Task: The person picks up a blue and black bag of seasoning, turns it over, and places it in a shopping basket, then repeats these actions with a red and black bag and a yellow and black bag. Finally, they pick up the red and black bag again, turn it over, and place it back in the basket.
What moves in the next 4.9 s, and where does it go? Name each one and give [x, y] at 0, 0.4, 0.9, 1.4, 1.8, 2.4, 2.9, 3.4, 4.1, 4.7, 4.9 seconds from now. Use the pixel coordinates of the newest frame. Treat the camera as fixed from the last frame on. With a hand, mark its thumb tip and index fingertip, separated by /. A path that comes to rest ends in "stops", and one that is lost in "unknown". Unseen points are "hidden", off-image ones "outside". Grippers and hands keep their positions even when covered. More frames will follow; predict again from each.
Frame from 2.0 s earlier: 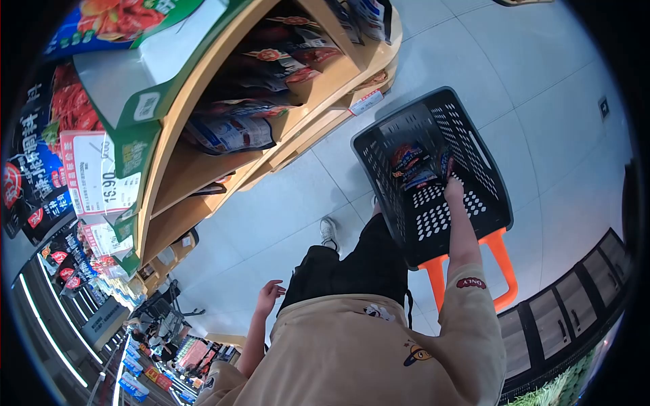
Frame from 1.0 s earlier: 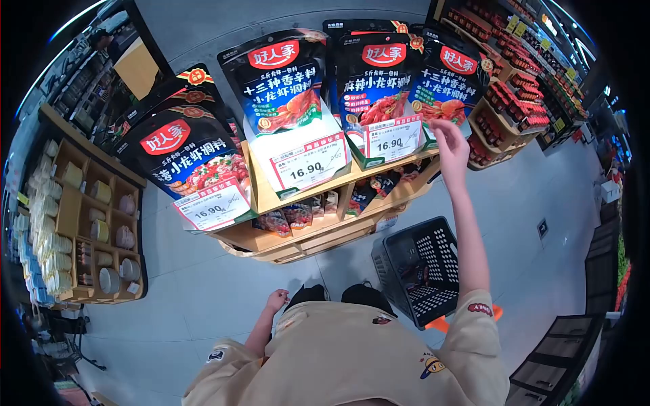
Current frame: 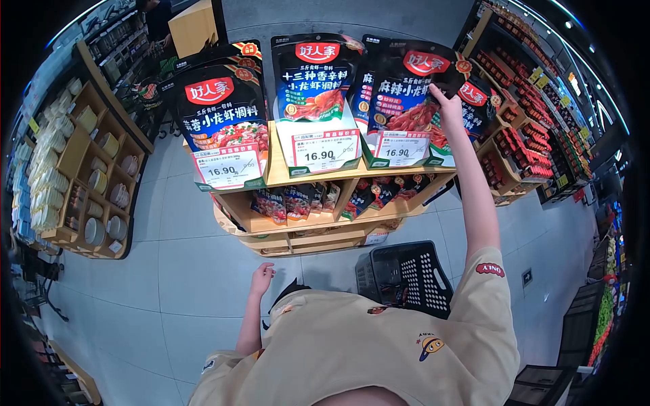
black and blue spicy crayfish seasoning bag with red trim: [411, 93] [418, 92] [366, 168] [357, 181] [364, 185] [351, 182] [400, 198] [390, 203] [382, 208] [382, 211] [377, 215]
left hand: [270, 268]/[273, 266] [306, 225]/[307, 209] [335, 240]/[339, 216] [338, 242]/[340, 219] [341, 244]/[343, 220] [339, 244]/[336, 220] [366, 258]/[363, 222] [334, 236]/[348, 224] [335, 240]/[347, 227] [336, 243]/[349, 233] [339, 243]/[347, 234]
right hand: [431, 86]/[431, 85] [451, 81]/[446, 79] [404, 159]/[396, 156] [387, 229]/[381, 211] [380, 245]/[383, 223] [378, 241]/[395, 215] [401, 244]/[393, 228] [419, 255]/[403, 233] [414, 252]/[395, 233] [414, 256]/[396, 239] [412, 260]/[394, 243]

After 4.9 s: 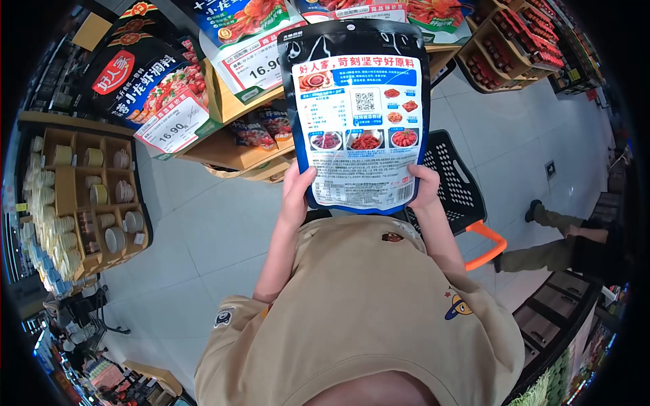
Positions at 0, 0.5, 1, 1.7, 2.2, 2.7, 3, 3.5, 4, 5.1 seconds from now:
black shopping basket with orange handle: [454, 186] [454, 186] [454, 186] [454, 186] [454, 186] [454, 186] [454, 186] [454, 186] [414, 273] [453, 282]
black and blue spicy crayfish seasoning bag with red trim: [357, 117] [355, 139] [368, 223] [438, 193] [412, 178] [403, 181] [413, 192] stops
left hand: [310, 168]/[322, 152] [320, 167]/[325, 167] [341, 211]/[349, 209] [319, 207]/[321, 202] [301, 297]/[302, 296] [308, 324]/[308, 323] [307, 309]/[308, 308] [278, 285]/[282, 282] [292, 296]/[296, 293] [340, 339]/[340, 335]
right hand: [416, 168]/[388, 149] [396, 179]/[392, 153] [407, 236]/[420, 211] [455, 197]/[456, 189] [422, 182]/[422, 185] [398, 194]/[397, 197] [401, 195]/[399, 197] [426, 254]/[430, 248] [454, 264]/[460, 262] [513, 249]/[516, 243]

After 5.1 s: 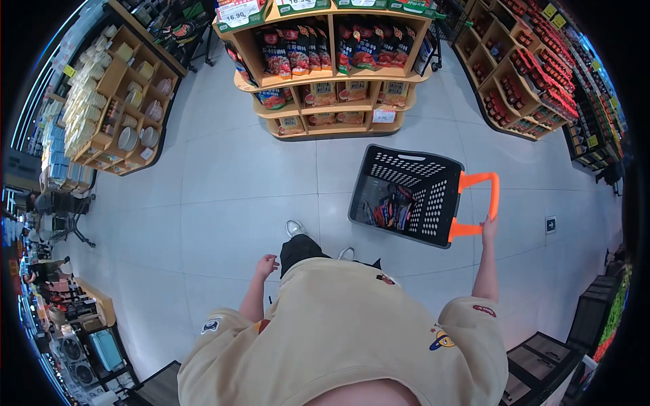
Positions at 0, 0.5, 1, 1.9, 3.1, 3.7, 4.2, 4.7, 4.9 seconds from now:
black shopping basket with orange handle: [408, 196] [360, 181] [280, 164] [217, 131] [214, 108] [205, 105] [203, 104] stops
left hand: [274, 257]/[277, 257] [265, 248]/[268, 248] [247, 197]/[249, 192] [226, 115]/[227, 127] [188, 132]/[189, 139] [183, 127]/[184, 130] [183, 126]/[184, 129] [180, 113]/[180, 109] [185, 78]/[182, 71]
right hand: [488, 214]/[493, 213] [434, 197]/[440, 192] [319, 165]/[327, 160] [301, 122]/[299, 121] [313, 54]/[309, 58] outside outside outside outside

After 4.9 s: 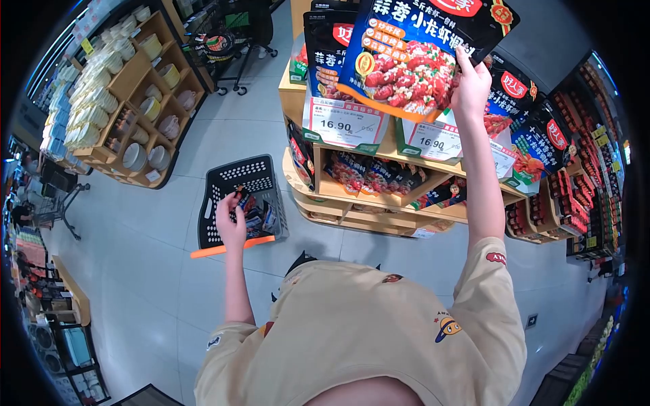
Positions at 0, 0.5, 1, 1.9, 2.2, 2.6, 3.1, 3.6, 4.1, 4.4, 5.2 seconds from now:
black and blue garlic crayfish seasoning bag with yellow trim: [421, 46] [373, 132] [350, 163] [354, 164] [410, 184] [397, 190] [374, 206] [368, 209] stops
left hand: [238, 209]/[234, 196] [331, 184]/[335, 168] [314, 196]/[326, 193] [329, 210]/[334, 203] [385, 256]/[387, 218] [315, 203]/[324, 194] [329, 211]/[341, 211] stops
right hand: [461, 49]/[455, 48] [415, 136]/[406, 135] [405, 180]/[389, 176] [382, 228]/[399, 194] [397, 225]/[389, 205] [432, 223]/[414, 203] [417, 232]/[395, 216] [410, 230]/[389, 220] [412, 228]/[391, 216] unknown

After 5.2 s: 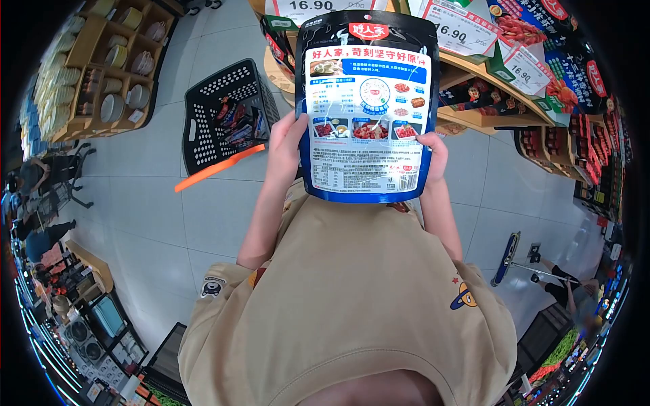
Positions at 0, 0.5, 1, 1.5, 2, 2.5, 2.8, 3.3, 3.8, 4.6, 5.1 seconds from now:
black and blue garlic crayfish seasoning bag with yellow trim: [367, 107] [368, 109] [365, 115] [356, 122] [354, 133] [217, 135] [127, 125] [185, 107] [215, 91] [229, 114] [229, 114]
left hand: [305, 115]/[321, 113] [305, 117]/[322, 118] [304, 123]/[320, 119] [295, 132]/[312, 131] [265, 117]/[241, 89] [197, 144]/[204, 135] [132, 125]/[143, 118] [188, 108]/[187, 117] [220, 95]/[218, 102] [246, 134]/[247, 138] [237, 67]/[242, 65]

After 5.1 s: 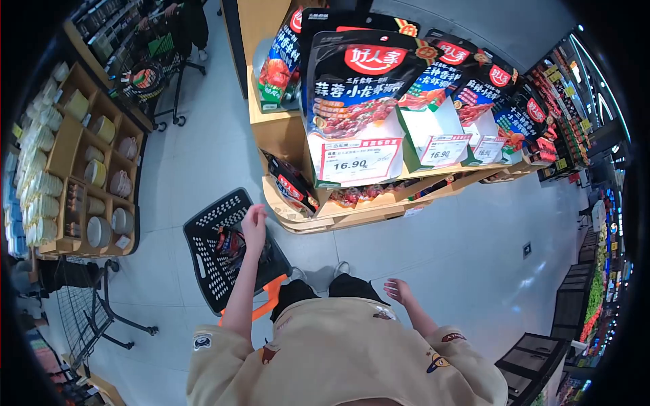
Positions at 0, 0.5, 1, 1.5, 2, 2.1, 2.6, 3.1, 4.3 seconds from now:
black and blue garlic crayfish seasoning bag with yellow trim: [361, 86] [361, 86] [355, 81] [374, 45] [395, 179] [380, 182] [371, 202] [336, 240] [337, 247]
left hand: [261, 213]/[265, 210] [313, 101]/[285, 79] [337, 90]/[333, 90] [352, 61]/[350, 55] [371, 188]/[371, 174] [352, 190]/[356, 182] [321, 196]/[342, 186] [344, 201]/[354, 210] [328, 218]/[365, 211]
right hand: [394, 280]/[388, 280] [400, 270]/[394, 270] [401, 269]/[396, 269] [399, 256]/[393, 254] [424, 254]/[402, 216] [417, 251]/[402, 215] [408, 258]/[402, 230] [395, 295]/[401, 279] [387, 292]/[378, 270]

